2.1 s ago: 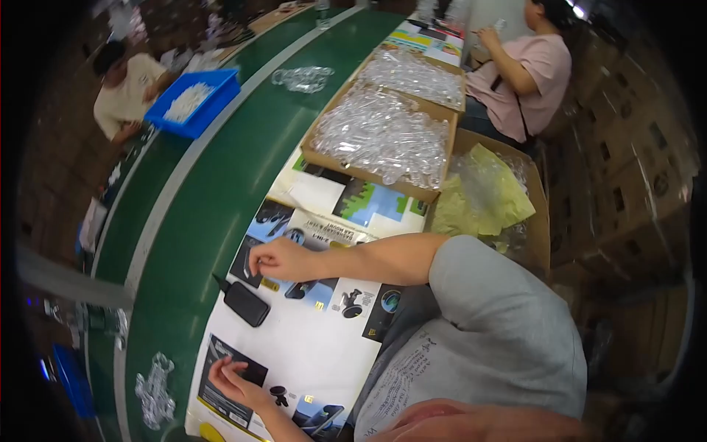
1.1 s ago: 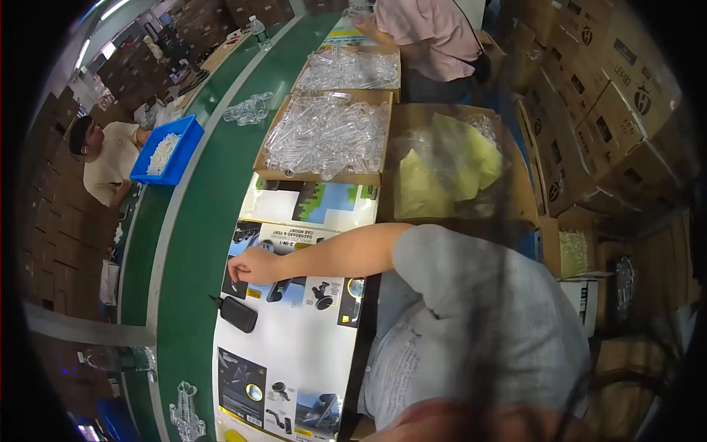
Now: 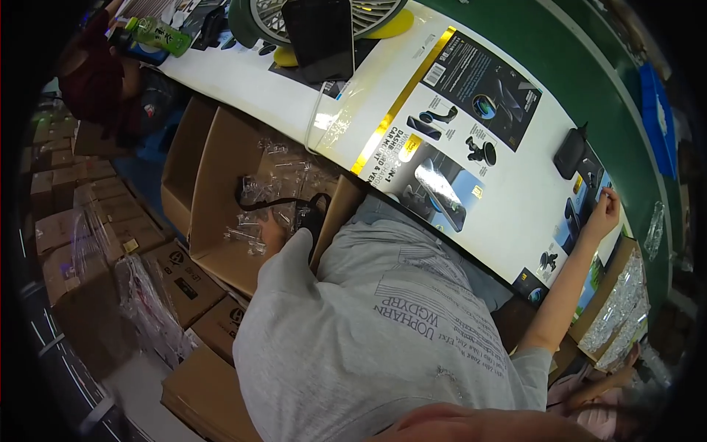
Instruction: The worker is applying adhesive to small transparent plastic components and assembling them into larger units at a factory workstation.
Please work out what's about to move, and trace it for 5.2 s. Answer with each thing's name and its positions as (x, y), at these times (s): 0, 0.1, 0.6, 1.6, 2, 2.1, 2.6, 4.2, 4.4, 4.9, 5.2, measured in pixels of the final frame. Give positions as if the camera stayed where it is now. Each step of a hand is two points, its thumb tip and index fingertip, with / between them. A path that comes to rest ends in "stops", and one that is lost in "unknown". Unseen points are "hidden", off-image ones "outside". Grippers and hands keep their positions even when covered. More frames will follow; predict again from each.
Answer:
black glue bottle: (570, 152) (570, 152) (570, 152) (570, 152) (570, 152) (570, 152) (570, 152) (607, 192) (608, 193) (611, 197) (606, 208)
clear plastic part with round base: hidden hidden (242, 227) (289, 260) (486, 154) (484, 153) (486, 137) (522, 92) (528, 103) (532, 109) (536, 112)
clear plastic part with round base: hidden hidden hidden (356, 169) (546, 113) (549, 122) (556, 140) stops
left hand: (285, 229)/(271, 210) (281, 228)/(270, 207) (244, 222)/(246, 209) (272, 273)/(288, 227) (484, 153)/(517, 131) (495, 153)/(526, 135) (500, 120)/(522, 96) (527, 111)/(539, 82) (529, 120)/(549, 91) (535, 124)/(546, 93) (540, 124)/(553, 96)
right hand: (604, 190)/(604, 187) (605, 191)/(605, 188) (602, 189)/(602, 185) (594, 187)/(594, 182) (584, 182)/(589, 170) (583, 179)/(587, 161) (575, 151)/(570, 130) (595, 177)/(600, 179) (604, 181)/(604, 178) (613, 191)/(605, 184) (600, 198)/(601, 193)

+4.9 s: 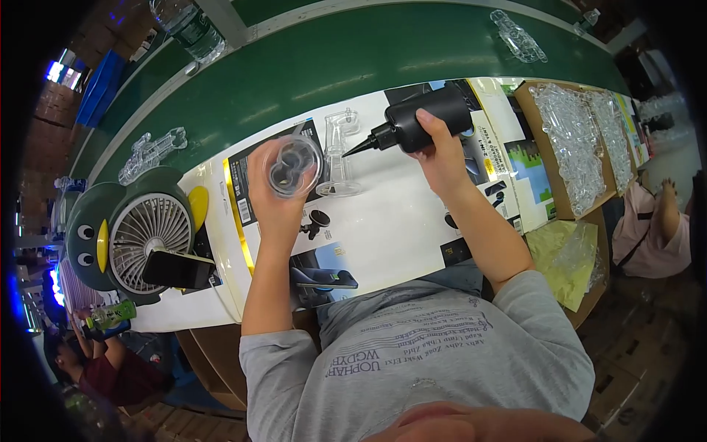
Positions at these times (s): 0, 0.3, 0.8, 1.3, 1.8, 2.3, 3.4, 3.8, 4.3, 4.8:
black glue bottle: (425, 119) (420, 145) (413, 148) (411, 147) (414, 146) (418, 140) (425, 132) (424, 132) (422, 134) (418, 141)
clear plastic part with round base: (294, 167) (295, 168) (300, 171) (299, 171) (300, 172) (301, 173) (305, 165) (303, 165) (302, 178) (304, 198)
left hand: (311, 169)/(286, 144) (311, 166)/(288, 142) (313, 167)/(291, 145) (312, 166)/(291, 144) (313, 168)/(293, 145) (314, 168)/(295, 145) (311, 175)/(290, 145) (300, 175)/(283, 145) (290, 178)/(287, 152) (290, 188)/(299, 168)
right hand: (420, 113)/(414, 113) (406, 146)/(407, 136) (402, 151)/(400, 143) (398, 149)/(397, 148) (401, 146)/(399, 152) (405, 139)/(401, 143) (414, 130)/(412, 130) (411, 133)/(408, 125) (409, 136)/(407, 129) (405, 144)/(401, 136)

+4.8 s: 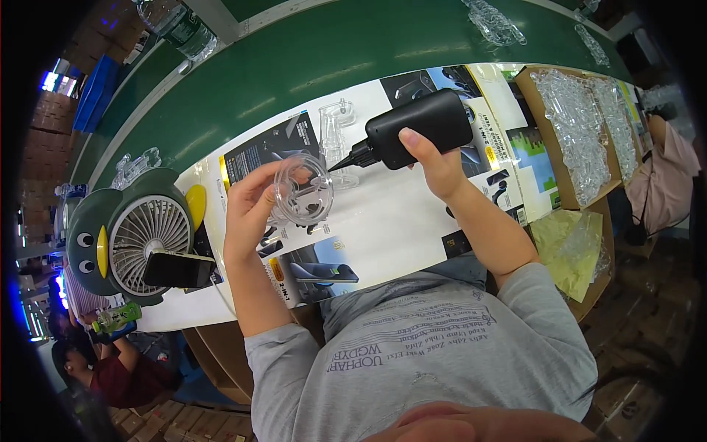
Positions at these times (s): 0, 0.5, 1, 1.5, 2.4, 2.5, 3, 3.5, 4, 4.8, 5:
black glue bottle: (414, 130) (414, 137) (407, 149) (404, 155) (400, 167) (399, 166) (446, 74) (386, 106) stops
clear plastic part with round base: (299, 193) (301, 218) (303, 233) (314, 251) (320, 257) (319, 257) (323, 245) (295, 189) (332, 177) (484, 20) (466, 19)
large clear plastic rocket-shaped body: (495, 22) (495, 22) (495, 22) (495, 22) (495, 22) (495, 22) (495, 22) (495, 22) (495, 22) (457, 15) (428, 5)
left hand: (285, 183)/(294, 162) (293, 202)/(312, 190) (298, 216)/(317, 211) (310, 234)/(327, 228) (321, 240)/(334, 238) (322, 240)/(334, 238) (320, 230)/(333, 228) (294, 181)/(305, 165) (316, 186)/(289, 171) (262, 158)/(265, 148) (262, 161)/(265, 148)
right hand: (402, 134)/(397, 126) (399, 148)/(393, 129) (393, 165)/(386, 139) unknown

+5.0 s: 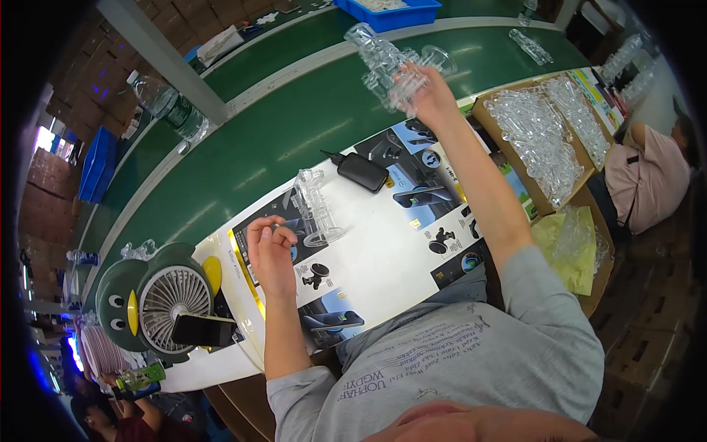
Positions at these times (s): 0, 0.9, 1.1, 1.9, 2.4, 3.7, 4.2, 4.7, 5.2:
black glue bottle: (360, 171) (360, 171) (360, 171) (360, 171) (360, 171) (360, 171) (362, 168) (357, 169) (365, 152)
clear plastic part with round base: (420, 69) (263, 320) (282, 303) (322, 283) (330, 270) (314, 285) (193, 199) (195, 187) (198, 199)
clear plastic part with round base: (316, 208) (316, 208) (316, 208) (316, 208) (316, 208) (316, 208) (316, 208) (316, 208) (318, 223)
large clear plastic rocket-shaped body: (383, 66) (236, 256) (246, 257) (259, 259) (262, 262) (265, 347) (227, 155) (236, 163) (228, 189)
left hand: (268, 230)/(269, 219) (199, 245)/(213, 218) (202, 244)/(219, 213) (214, 254)/(222, 213) (217, 266)/(217, 222) outside/(192, 390) (254, 143)/(249, 115) (257, 166)/(260, 128) (301, 226)/(329, 203)
right hand: (421, 68)/(408, 67) (355, 271)/(339, 242) (343, 273)/(333, 266) (342, 276)/(331, 267) (345, 277)/(331, 262) (352, 267)/(329, 222) (374, 165)/(368, 150) (363, 182)/(363, 151) (376, 143)/(374, 143)

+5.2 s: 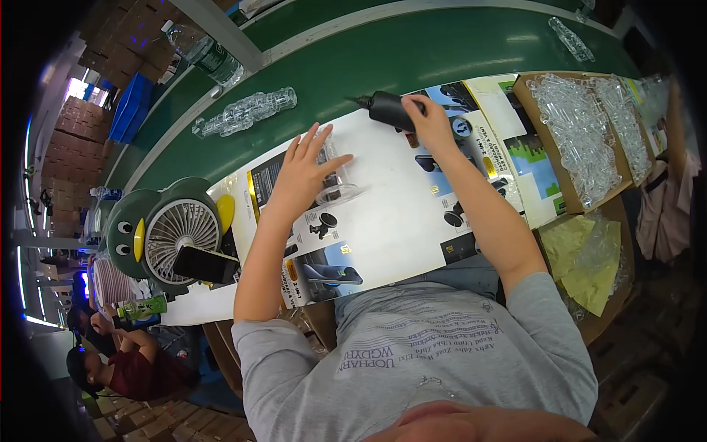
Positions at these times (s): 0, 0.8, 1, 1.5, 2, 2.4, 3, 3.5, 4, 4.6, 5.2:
black glue bottle: (392, 112) (423, 104) (413, 124) (412, 140) (409, 141) (411, 138) (414, 135) stops
clear plastic part with round base: (329, 171) (300, 164) (306, 167) (316, 170) (317, 171) (317, 171) (318, 171) stops
left hand: (317, 176)/(348, 157) (326, 177)/(309, 154) (330, 177)/(313, 155) (332, 181)/(319, 157) (333, 180)/(320, 156) (332, 181)/(320, 155) (334, 181)/(320, 157) (337, 181)/(323, 159) (338, 182)/(325, 160) (337, 182)/(328, 162) (332, 191)/(333, 162)
right hand: (403, 104)/(402, 104) (432, 88)/(423, 89) (414, 108)/(410, 103) (407, 136)/(412, 129) (403, 138)/(408, 131) (404, 139)/(408, 123) (407, 135)/(412, 120) (409, 132)/(415, 113) (410, 129)/(416, 113) (411, 129)/(418, 112) (406, 135)/(413, 117)

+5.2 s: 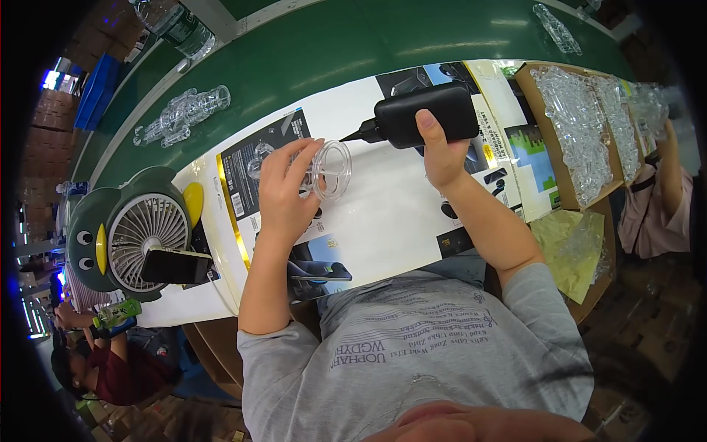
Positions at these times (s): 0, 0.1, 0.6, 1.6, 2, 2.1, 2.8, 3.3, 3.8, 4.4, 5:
black glue bottle: (423, 116) (424, 118) (421, 125) (420, 136) (419, 140) (419, 141) (417, 150) (414, 156) (410, 162) (439, 133) (428, 144)
clear plastic part with round base: (312, 169) (312, 169) (309, 175) (308, 179) (308, 179) (308, 179) (307, 179) (304, 179) (303, 178) (301, 161) (294, 162)
left hand: (316, 177)/(320, 145) (317, 181)/(323, 146) (309, 185)/(324, 150) (306, 190)/(317, 168) (306, 190)/(318, 169) unknown
right hand: (414, 119)/(421, 99) (415, 121)/(421, 101) (411, 131)/(416, 109) (410, 143)/(417, 121) (410, 154)/(419, 119) (412, 151)/(415, 125) (405, 160)/(417, 125) (403, 173)/(414, 134) (399, 179)/(411, 140) (441, 137)/(448, 103) (426, 151)/(431, 119)

